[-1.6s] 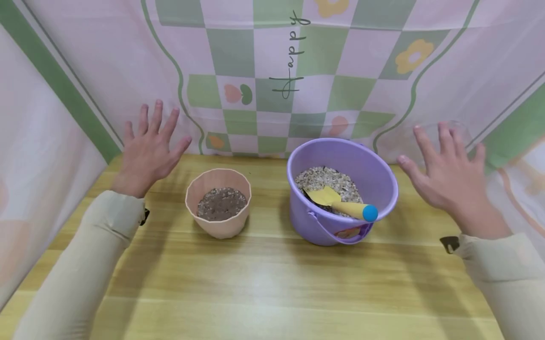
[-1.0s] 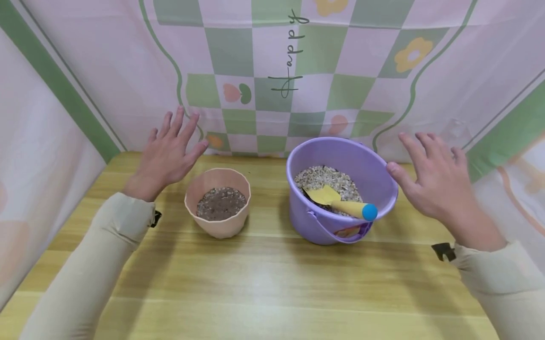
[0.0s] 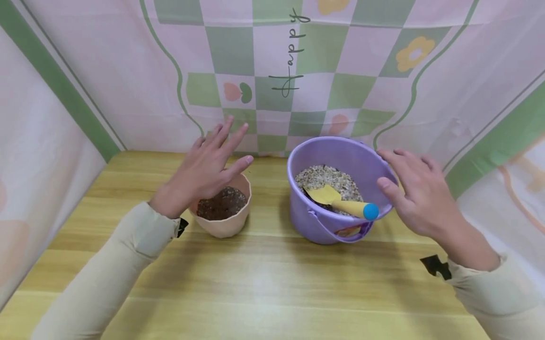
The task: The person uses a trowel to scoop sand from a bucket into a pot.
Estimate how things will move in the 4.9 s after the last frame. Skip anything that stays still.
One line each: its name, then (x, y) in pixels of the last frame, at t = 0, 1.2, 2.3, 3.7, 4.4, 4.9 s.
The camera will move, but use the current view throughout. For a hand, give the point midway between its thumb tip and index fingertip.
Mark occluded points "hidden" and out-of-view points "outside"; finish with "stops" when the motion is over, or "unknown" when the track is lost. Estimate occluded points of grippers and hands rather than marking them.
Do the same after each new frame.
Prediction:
yellow toy trowel with blue handle tip: (341, 202) (341, 202) (340, 202) (344, 194) (345, 192) (347, 191)
left hand: (261, 142) (309, 178) (319, 183) stops
right hand: (390, 164) (363, 194) (352, 205) (359, 197) (362, 202) (364, 199)

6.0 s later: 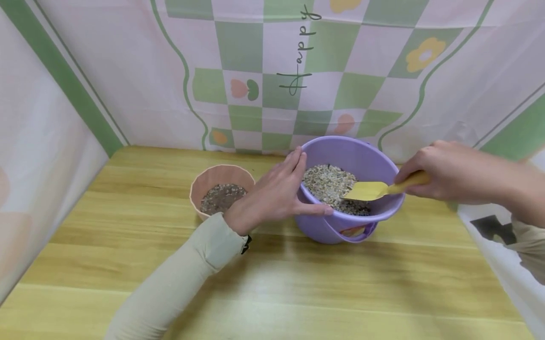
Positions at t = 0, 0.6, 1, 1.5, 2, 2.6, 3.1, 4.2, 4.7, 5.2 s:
yellow toy trowel with blue handle tip: (387, 190) (386, 195) (383, 195) (378, 195) (369, 197) (368, 196) (369, 198) (364, 196) stops
right hand: (409, 193) (407, 198) (403, 200) (397, 199) (386, 202) (379, 203) (383, 209) (384, 208) (377, 203) (381, 207)

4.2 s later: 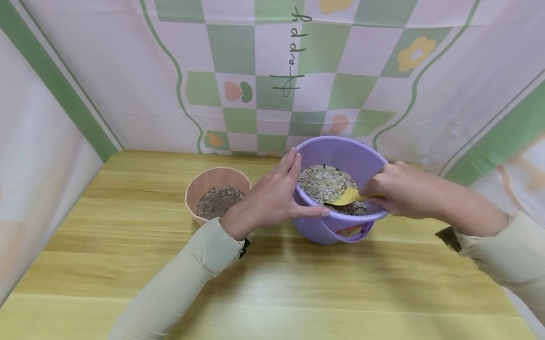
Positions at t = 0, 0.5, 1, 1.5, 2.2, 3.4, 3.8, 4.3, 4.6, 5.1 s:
yellow toy trowel with blue handle tip: (359, 195) (356, 194) (356, 194) (356, 194) (349, 188) (346, 184) (345, 183) (345, 181) stops
right hand: (378, 207) (372, 202) (375, 206) (374, 205) (367, 194) (365, 190) (364, 189) stops

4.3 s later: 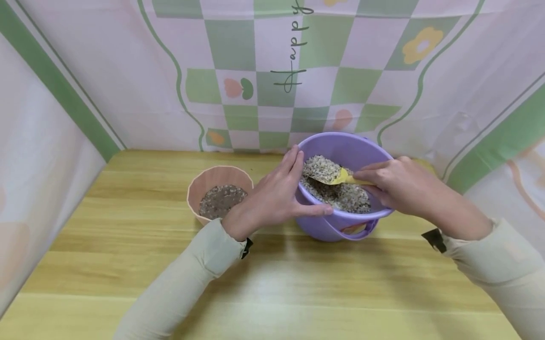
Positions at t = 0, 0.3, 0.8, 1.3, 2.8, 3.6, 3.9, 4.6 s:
yellow toy trowel with blue handle tip: (349, 178) (350, 178) (351, 176) (352, 175) (358, 175) (364, 173) (363, 173) (358, 171)
right hand: (367, 184) (367, 184) (370, 182) (372, 181) (387, 184) (395, 185) stops

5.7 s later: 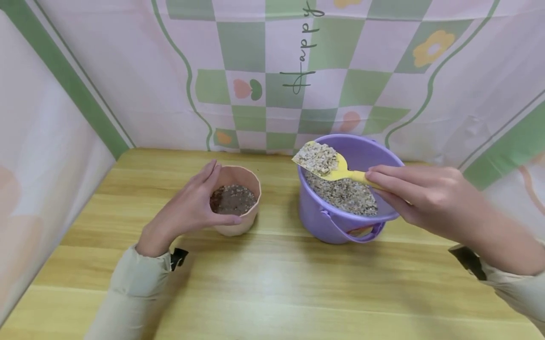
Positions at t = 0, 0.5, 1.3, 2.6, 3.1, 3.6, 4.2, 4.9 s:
yellow toy trowel with blue handle tip: (347, 173) (328, 176) (300, 183) (269, 187) (267, 189) stops
right hand: (383, 187) (363, 187) (333, 189) (299, 185) (297, 186) (298, 188) stops

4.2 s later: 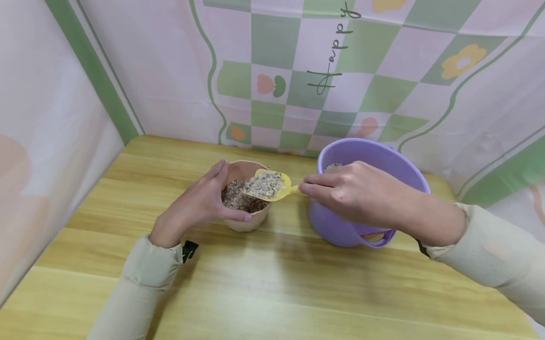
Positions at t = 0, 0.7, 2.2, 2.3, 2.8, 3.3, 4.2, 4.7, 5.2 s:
yellow toy trowel with blue handle tip: (291, 189) (290, 190) (287, 187) (286, 187) (286, 185) (298, 179) (342, 164) (367, 164) (380, 171)
left hand: (252, 190) (253, 193) (254, 193) (254, 194) (254, 193) (253, 190) (260, 176) (280, 164) (300, 164)
right hand: (323, 189) (321, 191) (317, 186) (318, 187) (322, 185) (331, 183) (373, 171) (404, 175) (417, 183)

